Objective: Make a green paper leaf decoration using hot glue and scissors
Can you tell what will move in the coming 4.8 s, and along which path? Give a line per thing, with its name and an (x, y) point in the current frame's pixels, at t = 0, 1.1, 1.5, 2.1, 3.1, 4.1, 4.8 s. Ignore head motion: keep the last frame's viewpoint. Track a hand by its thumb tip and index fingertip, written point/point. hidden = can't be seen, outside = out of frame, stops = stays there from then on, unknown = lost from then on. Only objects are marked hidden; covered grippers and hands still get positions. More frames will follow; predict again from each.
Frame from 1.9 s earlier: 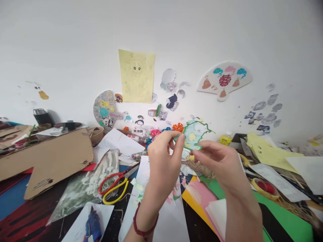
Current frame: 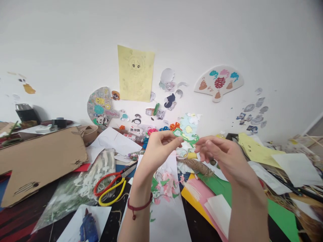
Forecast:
pale green paper leaf with green edging and yellow center: (189, 130) (185, 129) (194, 135) (197, 137) (205, 141) (193, 185) (187, 188)
left hand: (184, 139)/(181, 148) (180, 138)/(177, 146) (188, 141)/(183, 152) (194, 142)/(186, 155) (205, 150)/(195, 167) (192, 216)/(186, 230) (185, 226)/(182, 240)
right hand: (203, 142)/(196, 145) (207, 137)/(206, 142) (194, 138)/(196, 148) (197, 137)/(201, 153) (205, 145)/(210, 162) (188, 194)/(202, 222) (181, 198)/(197, 229)

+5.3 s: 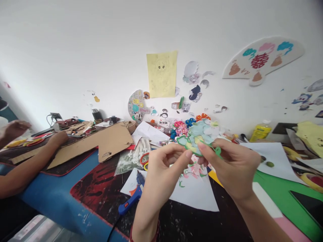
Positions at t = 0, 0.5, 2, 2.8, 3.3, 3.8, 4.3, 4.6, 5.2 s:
pale green paper leaf with green edging and yellow center: (199, 139) (198, 140) (195, 146) (193, 148) (192, 152) (188, 155) (187, 167) (187, 170) (190, 173)
left hand: (195, 151)/(193, 158) (193, 152)/(194, 163) (185, 148)/(185, 158) (188, 153)/(184, 167) (186, 155)/(185, 163) (187, 163)/(186, 170) (185, 171)/(179, 168) (183, 168)/(184, 176) (188, 171)/(191, 165)
right hand: (197, 144)/(204, 160) (198, 146)/(203, 161) (181, 159)/(190, 161) (193, 150)/(204, 169) (193, 150)/(205, 167) (189, 166)/(196, 165) (190, 168)/(200, 173) (190, 172)/(193, 172) (191, 173)/(193, 176)

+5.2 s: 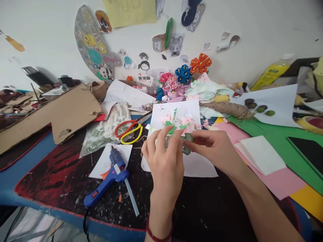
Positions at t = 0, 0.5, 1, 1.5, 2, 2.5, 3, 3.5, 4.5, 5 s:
pale green paper leaf with green edging and yellow center: (182, 143) (183, 147) (184, 148) (182, 144) (181, 144) (181, 146) (181, 147) (180, 147) (182, 148) (184, 152)
left hand: (178, 140)/(183, 131) (180, 140)/(182, 138) (181, 140)/(182, 140) (171, 140)/(173, 140) (170, 139)/(171, 141) (172, 139)/(171, 135) (176, 141)/(176, 142) (174, 141)/(175, 144) (174, 142)/(175, 145) (178, 145)/(178, 149)
right hand: (183, 144)/(186, 145) (183, 146)/(187, 149) (185, 143)/(188, 147) (187, 142)/(190, 143) (187, 141)/(192, 144) (187, 143)/(192, 145) (186, 144)/(192, 147) (184, 144)/(193, 151) (187, 144)/(191, 149) (187, 145)/(189, 148)

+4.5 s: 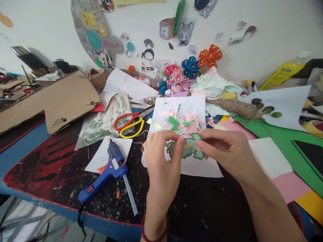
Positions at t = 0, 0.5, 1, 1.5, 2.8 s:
pale green paper leaf with green edging and yellow center: (188, 146) (189, 150) (190, 151) (190, 147) (187, 139)
left hand: (179, 138)/(181, 142) (183, 142)/(184, 146) (185, 143)/(185, 147) (183, 142)/(182, 136) (149, 174)/(150, 160)
right hand: (194, 141)/(198, 147) (193, 142)/(196, 146) (191, 147)/(194, 148) (195, 141)/(196, 143) (201, 139)/(202, 142)

